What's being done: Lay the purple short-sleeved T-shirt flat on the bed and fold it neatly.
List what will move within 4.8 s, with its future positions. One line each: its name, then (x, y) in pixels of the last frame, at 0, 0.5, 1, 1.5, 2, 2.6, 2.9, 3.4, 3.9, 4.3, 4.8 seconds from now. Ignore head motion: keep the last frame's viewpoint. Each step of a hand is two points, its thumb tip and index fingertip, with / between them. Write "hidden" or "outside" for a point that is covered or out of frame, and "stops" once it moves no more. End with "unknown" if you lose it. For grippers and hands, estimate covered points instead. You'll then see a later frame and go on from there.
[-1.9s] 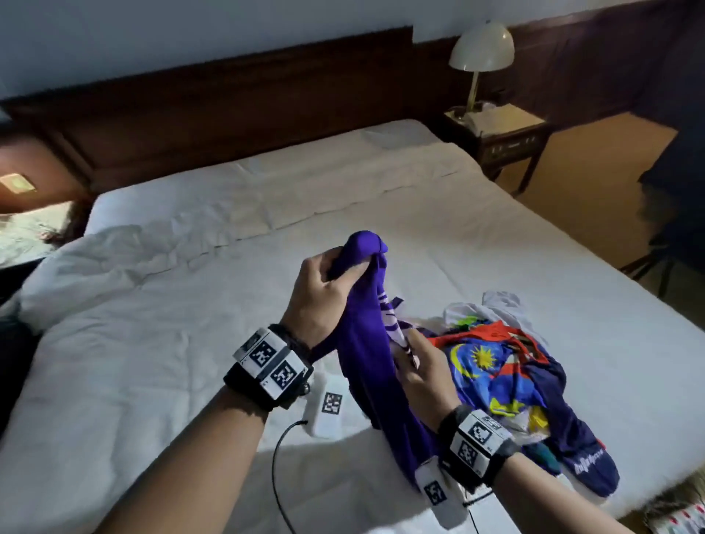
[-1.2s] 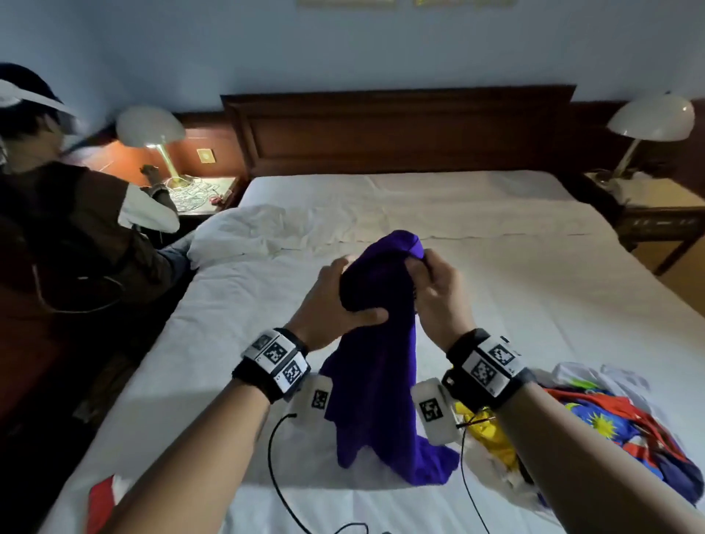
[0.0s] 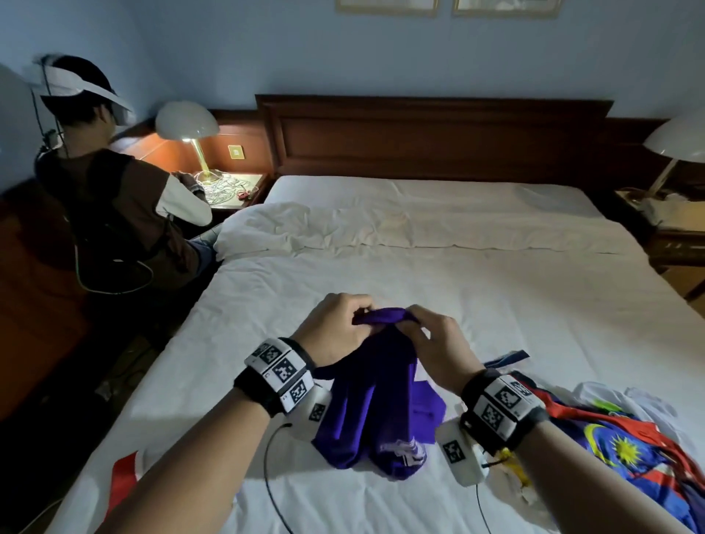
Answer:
purple short-sleeved T-shirt: (380, 394) (391, 403) (397, 407) (395, 394) (378, 396) (367, 413) (369, 408) (374, 409) (391, 361) (405, 250) (396, 335)
left hand: (375, 327)/(375, 329) (400, 323)/(392, 325) (399, 318)/(401, 328) (391, 357)/(364, 362) (386, 336)/(379, 330) (366, 346)/(364, 350) (306, 362)/(315, 372) (301, 364)/(307, 372) (327, 295)/(333, 296) (340, 164)/(348, 163) (306, 330)/(312, 316)
right hand: (399, 323)/(403, 335) (405, 338)/(398, 335) (403, 332)/(402, 324) (457, 283)/(449, 300) (406, 331)/(402, 331) (378, 358)/(377, 366) (398, 352)/(397, 361) (426, 362)/(423, 361) (455, 285)/(446, 283) (486, 152)/(472, 144) (490, 320)/(481, 307)

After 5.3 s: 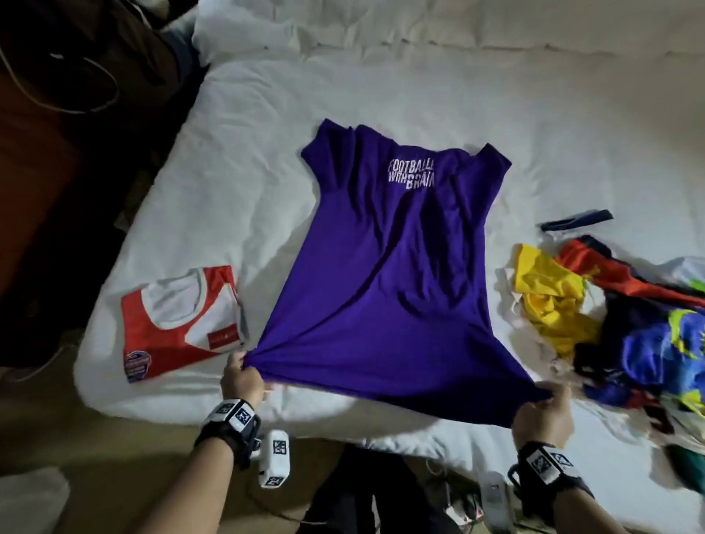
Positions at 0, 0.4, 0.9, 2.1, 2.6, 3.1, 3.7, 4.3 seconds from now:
purple short-sleeved T-shirt: (397, 281) (394, 275) (394, 269) (392, 268) (389, 283) (389, 259) (393, 248) (405, 237)
left hand: (246, 378)/(254, 358) (265, 345)/(260, 358) (263, 332)/(257, 334) (353, 349)/(339, 326) (433, 293)/(429, 278) (484, 252)/(469, 249) (493, 250)/(488, 244) (465, 172)/(451, 160)
right hand: (535, 418)/(533, 391) (504, 379)/(512, 381) (507, 363)/(511, 366) (502, 379)/(517, 373) (477, 274)/(490, 265) (458, 203)/(477, 206) (533, 213)/(535, 210) (517, 199)/(523, 194)

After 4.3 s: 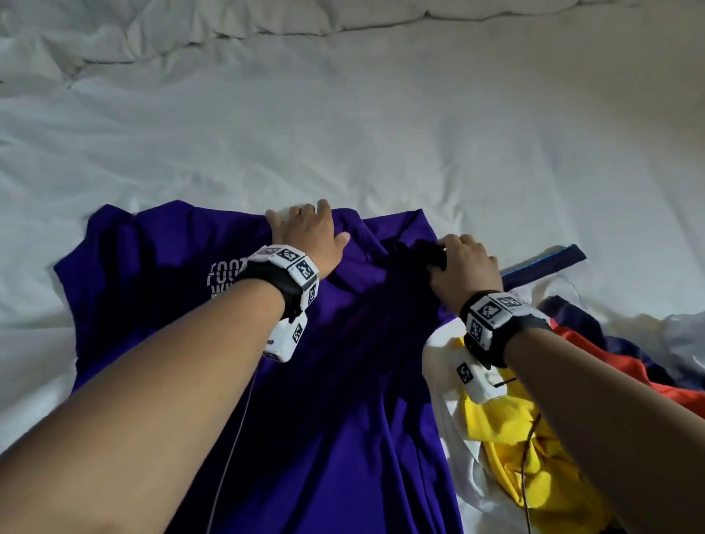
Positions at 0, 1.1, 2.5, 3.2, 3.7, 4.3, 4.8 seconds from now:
purple short-sleeved T-shirt: (270, 369) (300, 337) (267, 412) (274, 444) (270, 449) (276, 380) (267, 348)
left hand: (344, 234)/(321, 216) (353, 197)/(340, 184) (367, 365)/(360, 321) (318, 454)/(313, 401) (295, 449)/(288, 411) (191, 236)/(204, 221) (198, 234)/(198, 223)
right hand: (433, 260)/(442, 248) (512, 202)/(520, 213) (389, 425)/(396, 372) (401, 511)/(416, 453) (404, 513)/(435, 454) (323, 216)/(329, 206) (325, 218)/(326, 216)

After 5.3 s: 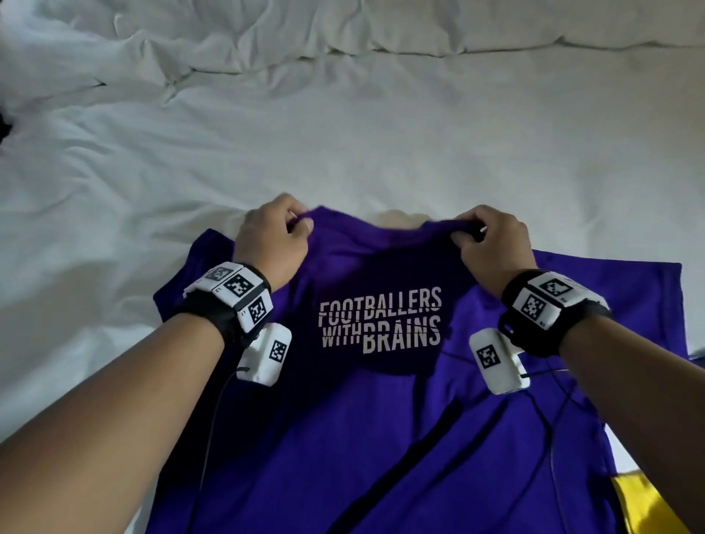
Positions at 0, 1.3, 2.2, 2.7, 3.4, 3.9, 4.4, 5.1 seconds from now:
purple short-sleeved T-shirt: (380, 407) (412, 398) (392, 466) (380, 460) (356, 447) (348, 455) (354, 447) (360, 410)
left hand: (305, 221)/(305, 219) (439, 263)/(442, 229) (395, 311)/(398, 275) (207, 303)/(175, 304) (103, 338)/(99, 363) (43, 361)/(47, 398) (91, 346)/(67, 330) (217, 256)/(216, 251)
right hand: (457, 231)/(454, 225) (548, 270)/(574, 236) (503, 430)/(541, 395) (304, 390)/(327, 338) (272, 366)/(307, 320) (270, 365)/(306, 321) (269, 362)/(307, 318) (323, 217)/(327, 212)

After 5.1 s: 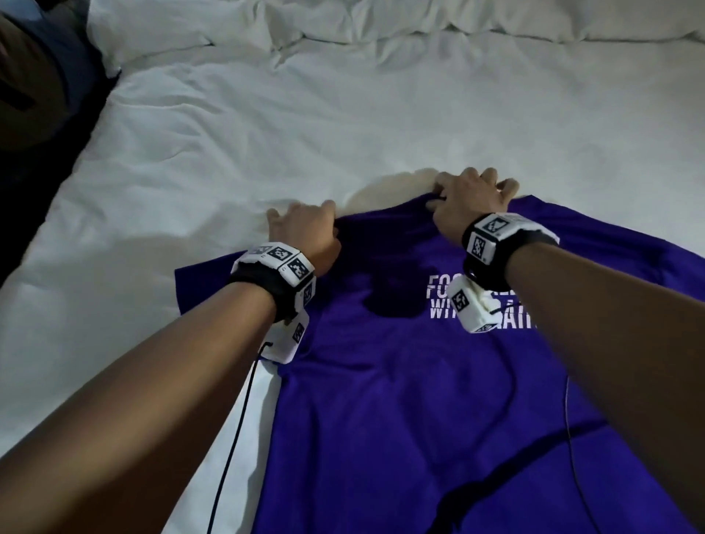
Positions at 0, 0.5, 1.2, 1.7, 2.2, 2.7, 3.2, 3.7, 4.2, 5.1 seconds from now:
purple short-sleeved T-shirt: (468, 396) (488, 423) (512, 520) outside outside (503, 527) (496, 506) (489, 489) (482, 454) (467, 454)
left hand: (328, 226)/(324, 221) (314, 301)/(298, 293) (277, 511)/(251, 501) outside outside outside outside (474, 473)/(436, 413) (679, 451)/(644, 443) (652, 406)/(652, 422)
right hand: (438, 197)/(439, 192) (447, 285)/(458, 248) outside/(504, 520) outside outside outside outside (644, 527)/(681, 470) outside (686, 251)/(679, 259)

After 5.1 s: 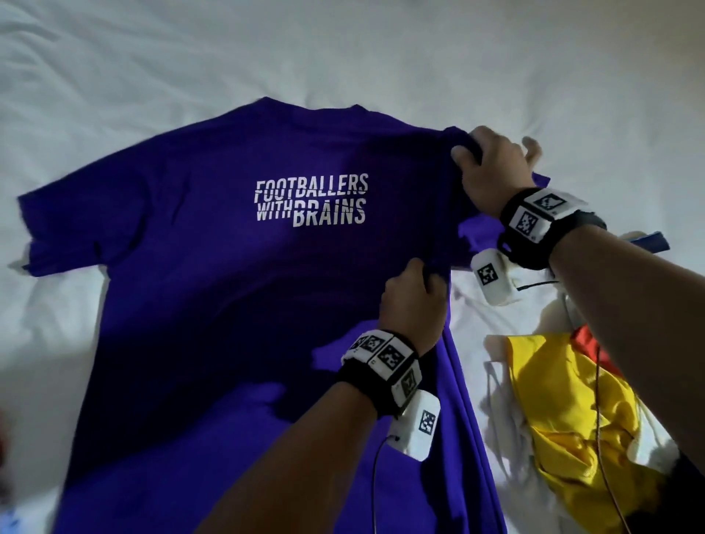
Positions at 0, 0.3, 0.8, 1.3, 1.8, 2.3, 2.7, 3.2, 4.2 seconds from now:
purple short-sleeved T-shirt: (286, 330) (268, 327) (259, 327) (250, 384) (230, 390) (235, 379) (237, 379) (241, 368) (252, 366)
left hand: (432, 277)/(428, 288) (360, 276)/(361, 275) (342, 273)/(328, 275) (309, 439)/(304, 454) (279, 508)/outside outside outside (314, 394)/(293, 389) (312, 342)/(300, 299)
right hand: (465, 143)/(470, 154) (390, 133)/(398, 147) (363, 156)/(378, 137) (398, 453)/(414, 455) outside outside outside (387, 427)/(407, 416) (366, 396)/(387, 349)

